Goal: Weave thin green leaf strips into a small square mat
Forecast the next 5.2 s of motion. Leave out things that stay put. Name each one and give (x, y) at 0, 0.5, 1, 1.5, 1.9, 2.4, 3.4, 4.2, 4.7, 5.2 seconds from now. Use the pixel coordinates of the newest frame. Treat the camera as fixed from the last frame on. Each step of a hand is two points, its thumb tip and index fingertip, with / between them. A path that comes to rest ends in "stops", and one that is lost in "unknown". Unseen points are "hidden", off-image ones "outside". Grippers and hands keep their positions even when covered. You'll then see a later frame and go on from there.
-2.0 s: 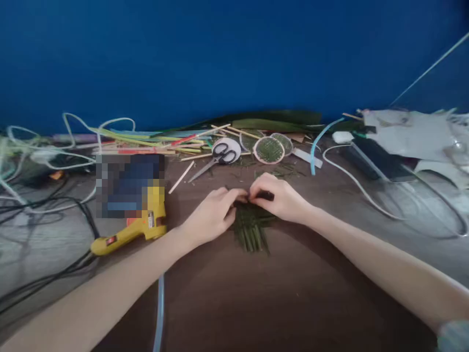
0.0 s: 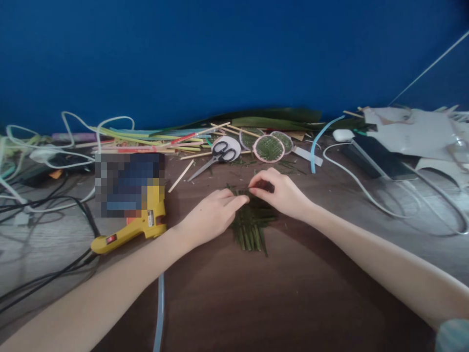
woven green leaf mat: (248, 216) (248, 215) (243, 209) stops
left hand: (233, 206)/(245, 202) (231, 203)/(246, 201) (222, 198)/(234, 191) (227, 198)/(231, 194) (224, 196)/(229, 197) (230, 199)/(229, 200) (223, 198)/(222, 190) (225, 195)/(225, 198) (226, 200)/(224, 200) (228, 199)/(227, 201)
right hand: (252, 191)/(253, 190) (257, 196)/(255, 191) (255, 194)/(257, 195) (254, 197)/(250, 196) (271, 185)/(260, 190) (276, 185)/(260, 191) (246, 205)/(233, 197) (251, 196)/(243, 193) (268, 187)/(261, 191) (255, 204)/(254, 194)

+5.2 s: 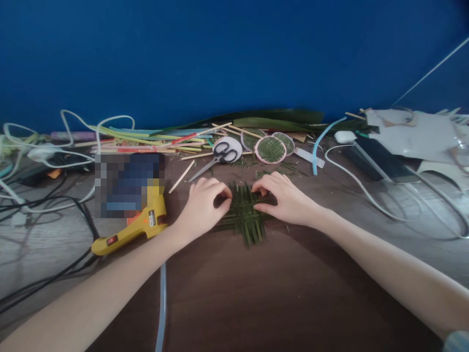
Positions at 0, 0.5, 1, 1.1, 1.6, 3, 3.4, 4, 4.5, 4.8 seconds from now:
left hand: (229, 201)/(228, 202) (235, 208)/(231, 198) (234, 207)/(231, 198) (234, 207)/(231, 198) (234, 207)/(231, 199) (235, 206)/(237, 197) (235, 206)/(238, 198) (235, 212)/(235, 201) (230, 199)/(233, 193) (237, 212)/(236, 197)
right hand: (256, 206)/(256, 196) (255, 203)/(258, 197) (256, 202)/(257, 196) (256, 199)/(257, 196) (257, 196)/(257, 197) (257, 195)/(250, 197) (256, 195)/(248, 199) (265, 198)/(255, 202) (256, 207)/(246, 207) (263, 192)/(251, 196)

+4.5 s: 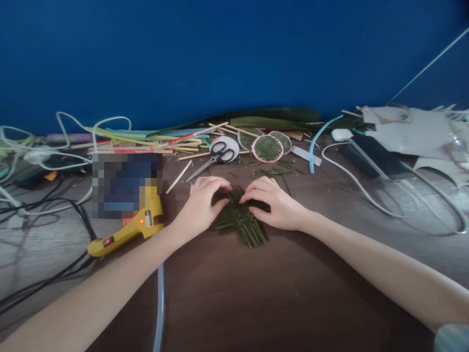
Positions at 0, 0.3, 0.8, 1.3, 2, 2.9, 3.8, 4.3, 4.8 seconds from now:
left hand: (226, 199)/(230, 193) (235, 211)/(233, 197) (226, 199)/(228, 194) (233, 209)/(227, 198) stops
right hand: (253, 207)/(242, 207) (260, 192)/(248, 195) (251, 200)/(248, 198) (248, 206)/(246, 199) (248, 207)/(243, 199) (248, 206)/(247, 197) stops

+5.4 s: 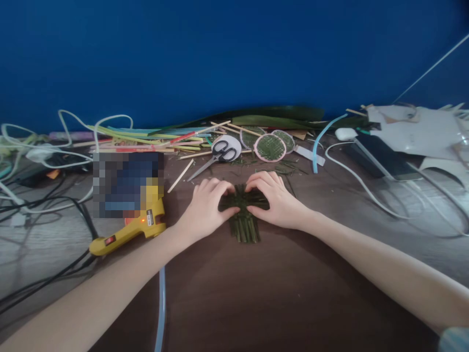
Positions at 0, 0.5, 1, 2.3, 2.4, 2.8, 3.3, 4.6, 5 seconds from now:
left hand: (236, 209)/(232, 196) (237, 208)/(235, 197) (237, 208)/(232, 197) (217, 195)/(230, 199) (216, 194)/(229, 197) (227, 206)/(235, 215) (240, 215)/(232, 197) (238, 208)/(233, 198) (236, 208)/(228, 196)
right hand: (251, 206)/(249, 194) (251, 206)/(249, 196) (251, 206)/(254, 197) (261, 209)/(247, 218) (261, 209)/(245, 218) (260, 202)/(247, 208) (249, 209)/(249, 198) (250, 204)/(244, 198) (250, 204)/(248, 197)

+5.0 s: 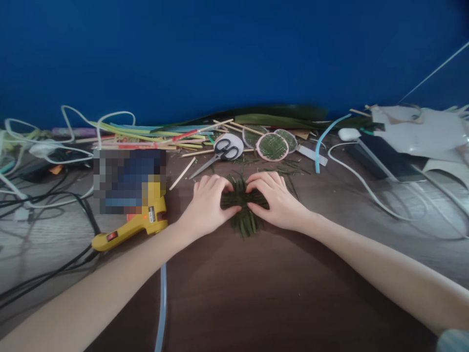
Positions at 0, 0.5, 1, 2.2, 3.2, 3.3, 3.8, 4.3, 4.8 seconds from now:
woven green leaf mat: (243, 202) (243, 202) (243, 203) (240, 213) (238, 212) stops
thin green leaf strip: hidden hidden hidden hidden (296, 196) (293, 187) (293, 177) (276, 174) (232, 181)
left hand: (237, 207)/(229, 194) (237, 207)/(231, 195) (237, 207)/(234, 196) (215, 194)/(229, 182) (230, 207)/(241, 192) (230, 207)/(241, 192) (213, 190)/(227, 181) (209, 185)/(217, 182) (206, 191)/(217, 197)
right hand: (251, 203)/(249, 196) (251, 203)/(244, 194) (251, 202)/(243, 195) (283, 164)/(278, 163) (295, 191)/(302, 190) (298, 190)/(304, 190) (300, 172)/(301, 173) (274, 174)/(271, 171) (243, 185)/(238, 183)

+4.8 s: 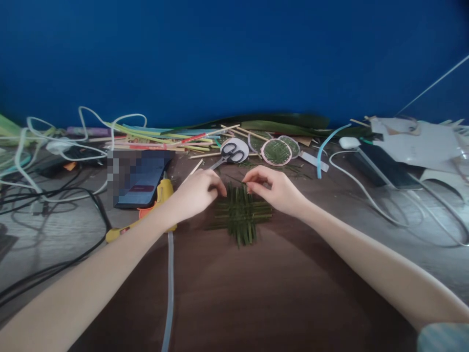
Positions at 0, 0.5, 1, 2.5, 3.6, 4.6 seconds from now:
thin green leaf strip: (239, 182) (237, 188) (237, 188) (239, 185) (245, 175) (240, 178)
left hand: (213, 191)/(224, 197) (213, 191)/(223, 194) (222, 189)/(219, 191) (233, 190)/(233, 190) (237, 200)/(229, 180) (234, 200)/(234, 189)

